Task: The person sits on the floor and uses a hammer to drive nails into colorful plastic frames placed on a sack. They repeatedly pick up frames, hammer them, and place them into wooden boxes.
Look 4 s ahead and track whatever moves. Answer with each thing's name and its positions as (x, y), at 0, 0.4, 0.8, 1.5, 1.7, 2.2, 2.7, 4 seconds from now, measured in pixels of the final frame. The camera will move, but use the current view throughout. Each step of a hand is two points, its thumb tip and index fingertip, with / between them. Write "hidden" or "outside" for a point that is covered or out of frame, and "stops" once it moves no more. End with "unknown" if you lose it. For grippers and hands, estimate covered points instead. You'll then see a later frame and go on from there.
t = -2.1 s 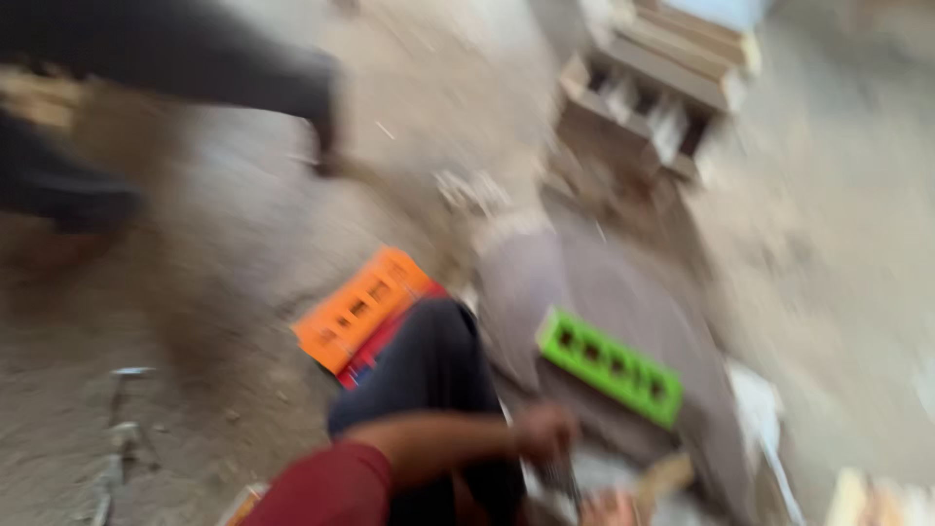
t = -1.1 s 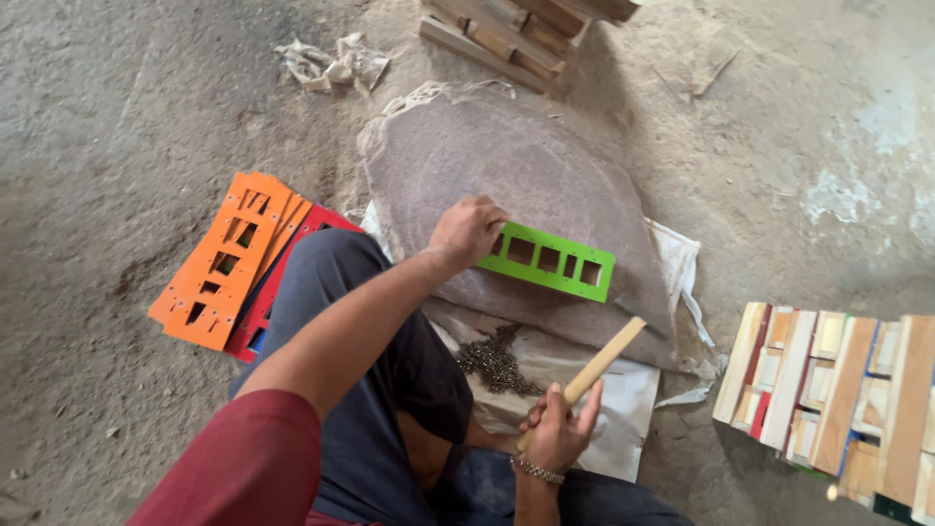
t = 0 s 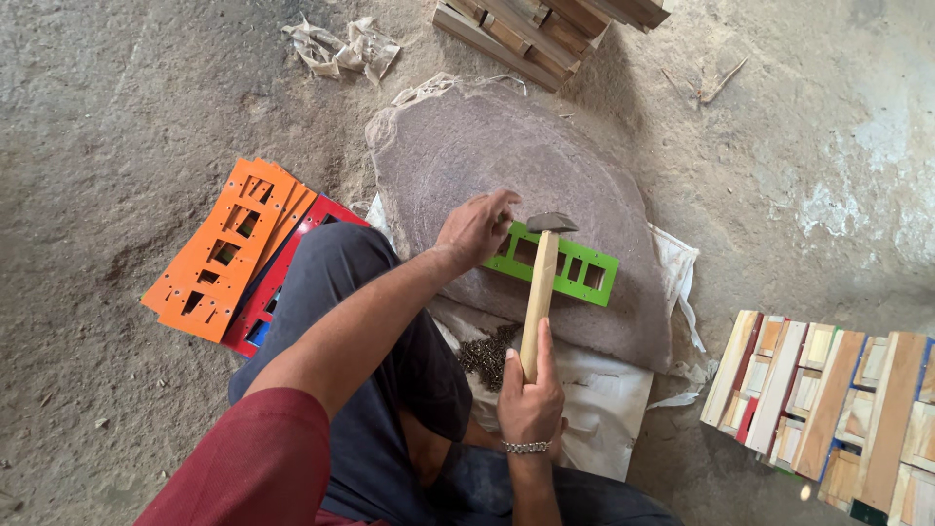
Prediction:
hammer with wooden handle: (541, 289) (536, 284) (533, 283) (795, 425) (527, 285) (531, 281) (590, 354) (535, 342)
wooden box with green plastic frame: (546, 263) (546, 263) (547, 263) (547, 260) (547, 261) (547, 260) (521, 252) (705, 238)
left hand: (505, 220)/(516, 200) (505, 221)/(509, 192) (506, 220)/(506, 192) (489, 216)/(495, 191) (490, 214)/(495, 193) (491, 218)/(494, 195) (491, 272)/(517, 222) (676, 352)/(727, 302)
right hand: (512, 350)/(547, 317) (510, 343)/(542, 309) (511, 342)/(543, 308) (640, 404)/(742, 431) (507, 330)/(539, 308) (506, 338)/(538, 307) (545, 384)/(582, 378) (514, 351)/(532, 342)

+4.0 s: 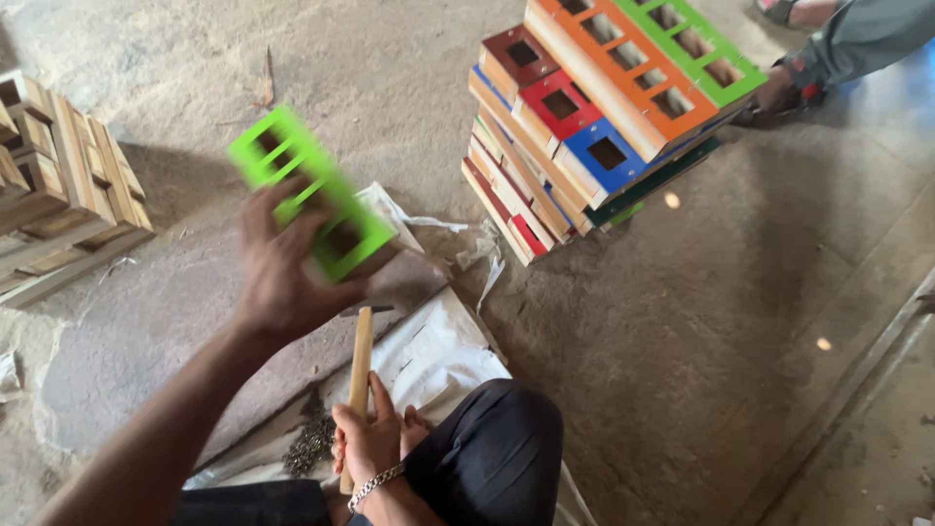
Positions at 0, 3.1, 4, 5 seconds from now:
hammer with wooden handle: (359, 377) (367, 347) (386, 330) (337, 331)
wooden box with green plastic frame: (311, 194) (590, 89) stops
long open wooden box: hidden outside (223, 377) (177, 379)
left hand: (368, 289)/(335, 225) outside (239, 354)/(224, 342) (213, 379)/(190, 336)
right hand: (336, 409)/(370, 373) (366, 375)/(384, 343) (379, 361)/(383, 324) (358, 387)/(365, 341)

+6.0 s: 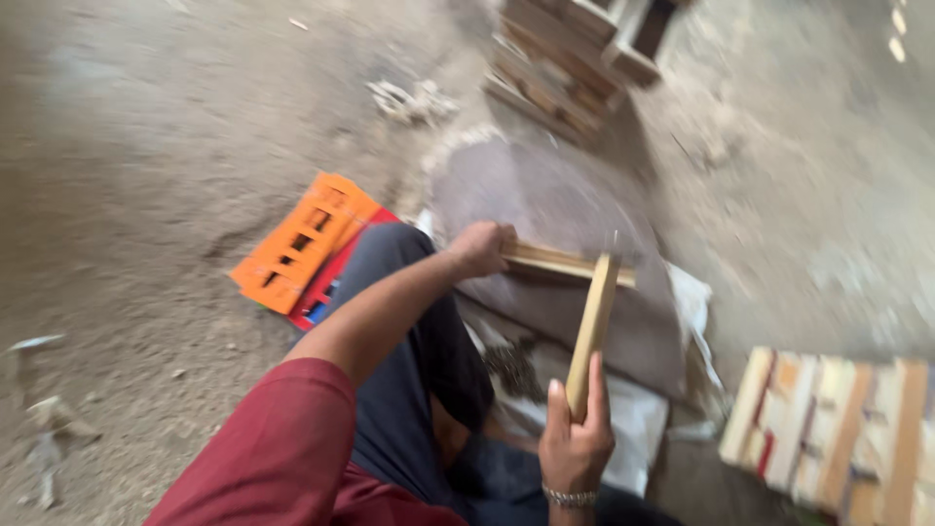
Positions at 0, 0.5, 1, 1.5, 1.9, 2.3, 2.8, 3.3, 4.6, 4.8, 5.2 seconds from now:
hammer with wooden handle: (593, 329) (532, 313) (628, 328) (599, 349) (603, 340) (591, 342) (608, 327) (607, 346) stops
long open wooden box: (562, 264) (570, 274) (535, 269) (535, 269) (535, 269) (535, 269) (535, 269) (527, 272) (521, 268) stops
orange plastic frame: (302, 241) (302, 241) (302, 241) (300, 242) (311, 202) (506, 228) (520, 257) (529, 267) (525, 258) stops
left hand: (508, 262)/(512, 241) (520, 268)/(519, 250) (481, 213)/(467, 186) (337, 253)/(303, 218) (341, 212)/(313, 185) (493, 255)/(518, 215) (496, 248)/(485, 186) (490, 256)/(475, 209) (472, 271)/(466, 204) (475, 268)/(462, 229) (475, 263)/(464, 224)
right hand: (557, 391)/(599, 365) (511, 370)/(543, 339) (597, 351)/(636, 339) (578, 355)/(601, 346) (572, 360)/(593, 354) (564, 351)/(604, 348) (577, 304)/(623, 310) (532, 320)/(587, 316) (548, 325)/(598, 274) (537, 319)/(604, 287) (536, 318)/(603, 288)

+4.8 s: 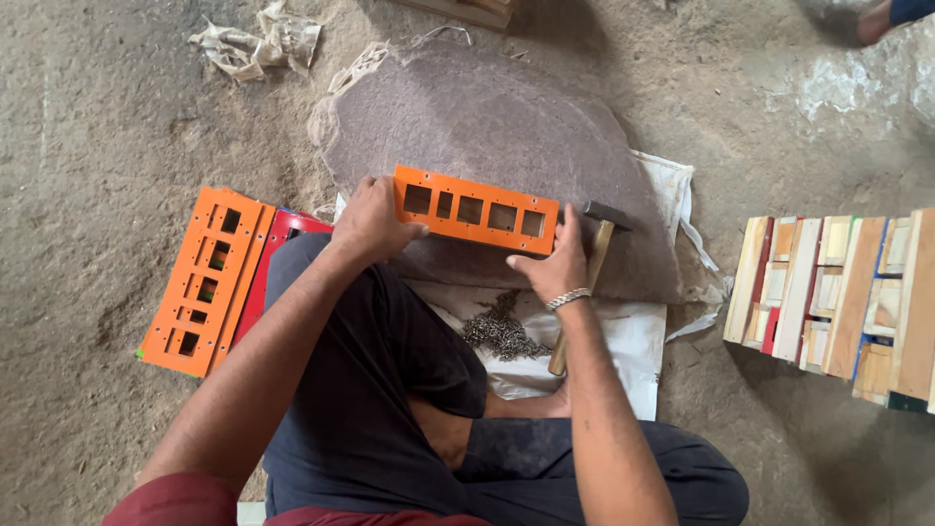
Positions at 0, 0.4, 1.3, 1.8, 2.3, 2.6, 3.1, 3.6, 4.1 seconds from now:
hammer with wooden handle: (593, 270) (593, 270) (572, 271) (573, 272) (569, 270) (568, 273) (568, 276) (575, 277) (577, 278)
left hand: (423, 231)/(393, 187) (421, 225)/(393, 181) (480, 324)/(480, 323) (498, 314)/(506, 310) (494, 279)/(498, 268) (484, 223)/(485, 214) (503, 181)/(509, 176) (509, 196)/(509, 194) (514, 197)/(516, 196)
right hand: (509, 260)/(574, 200) (509, 260)/(573, 201) (534, 317)/(572, 295) (535, 316)/(564, 295) (526, 313)/(557, 294) (524, 313)/(556, 293) (523, 315)/(554, 295) (547, 305)/(545, 295) (547, 316)/(575, 288)

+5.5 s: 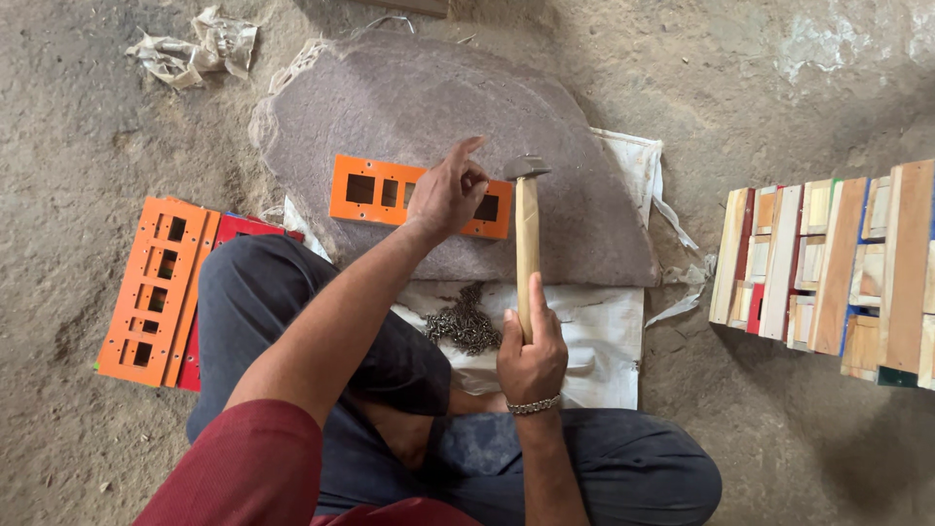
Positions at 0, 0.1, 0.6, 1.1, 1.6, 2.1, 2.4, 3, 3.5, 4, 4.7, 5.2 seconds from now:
hammer with wooden handle: (527, 245) (521, 245) (733, 258) (563, 230) (510, 245) (561, 292) (559, 294) (556, 296) (559, 294) (560, 299) (564, 303) (547, 281)
long open wooden box: (419, 202) (419, 202) (422, 201) (424, 202) (424, 202) (428, 198) (428, 199) (455, 209) stops
orange plastic frame: (421, 197) (421, 197) (421, 195) (425, 196) (424, 196) (429, 191) (428, 194) (455, 203) stops
left hand: (482, 184)/(478, 139) (481, 184)/(478, 139) (474, 180)/(472, 135) (469, 182)/(474, 142) (478, 178)/(474, 140) (442, 184)/(439, 125) (350, 214)/(377, 129) (438, 293)/(446, 266) (461, 322)/(461, 322) (443, 210)/(447, 208) (412, 165)/(419, 165) (425, 170)/(432, 170)
right hand: (510, 312)/(538, 274) (508, 315)/(535, 275) (600, 326)/(649, 309) (526, 307)/(558, 280) (499, 311)/(522, 274) (532, 333)/(570, 300) (538, 316)/(566, 288) (542, 311)/(560, 285) (543, 309)/(557, 286) (543, 313)/(562, 287) (555, 318)/(567, 293) (516, 336)/(558, 295)

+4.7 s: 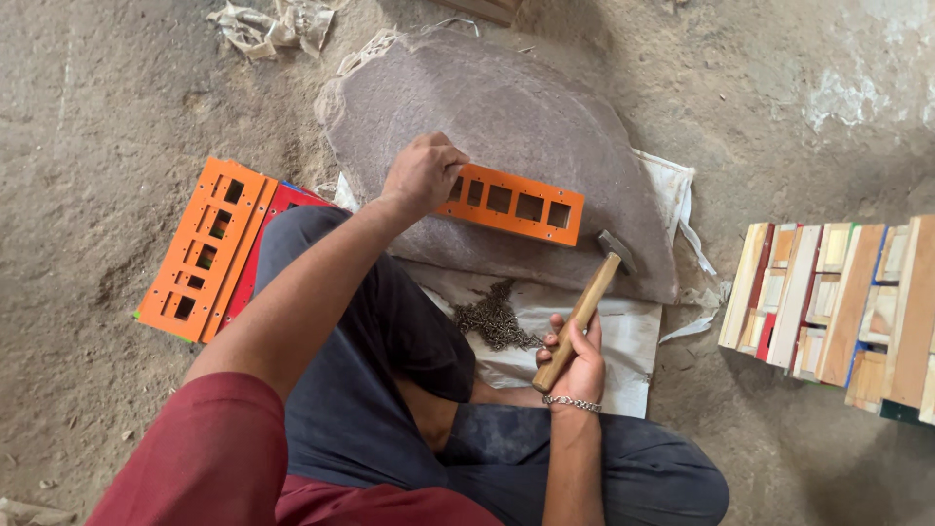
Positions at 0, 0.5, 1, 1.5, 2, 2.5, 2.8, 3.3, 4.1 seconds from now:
hammer with wooden handle: (584, 311) (574, 287) (508, 234) (499, 225) (498, 229) (499, 226) (494, 230) (761, 266) (527, 246)
left hand: (457, 161)/(463, 162) (469, 168)/(475, 168) (464, 170)/(473, 140) (464, 169)/(465, 122) (460, 168)/(459, 117) (464, 167)/(458, 115) (463, 169)/(457, 114) (448, 157)/(446, 106) (447, 158)/(448, 117)
right hand: (575, 324)/(587, 302) (539, 336)/(583, 301) (494, 290)/(521, 247) (488, 284)/(512, 240) (487, 286)/(510, 242) (489, 283)/(512, 237) (488, 288)/(509, 242) (581, 292)/(652, 271) (509, 295)/(540, 259)

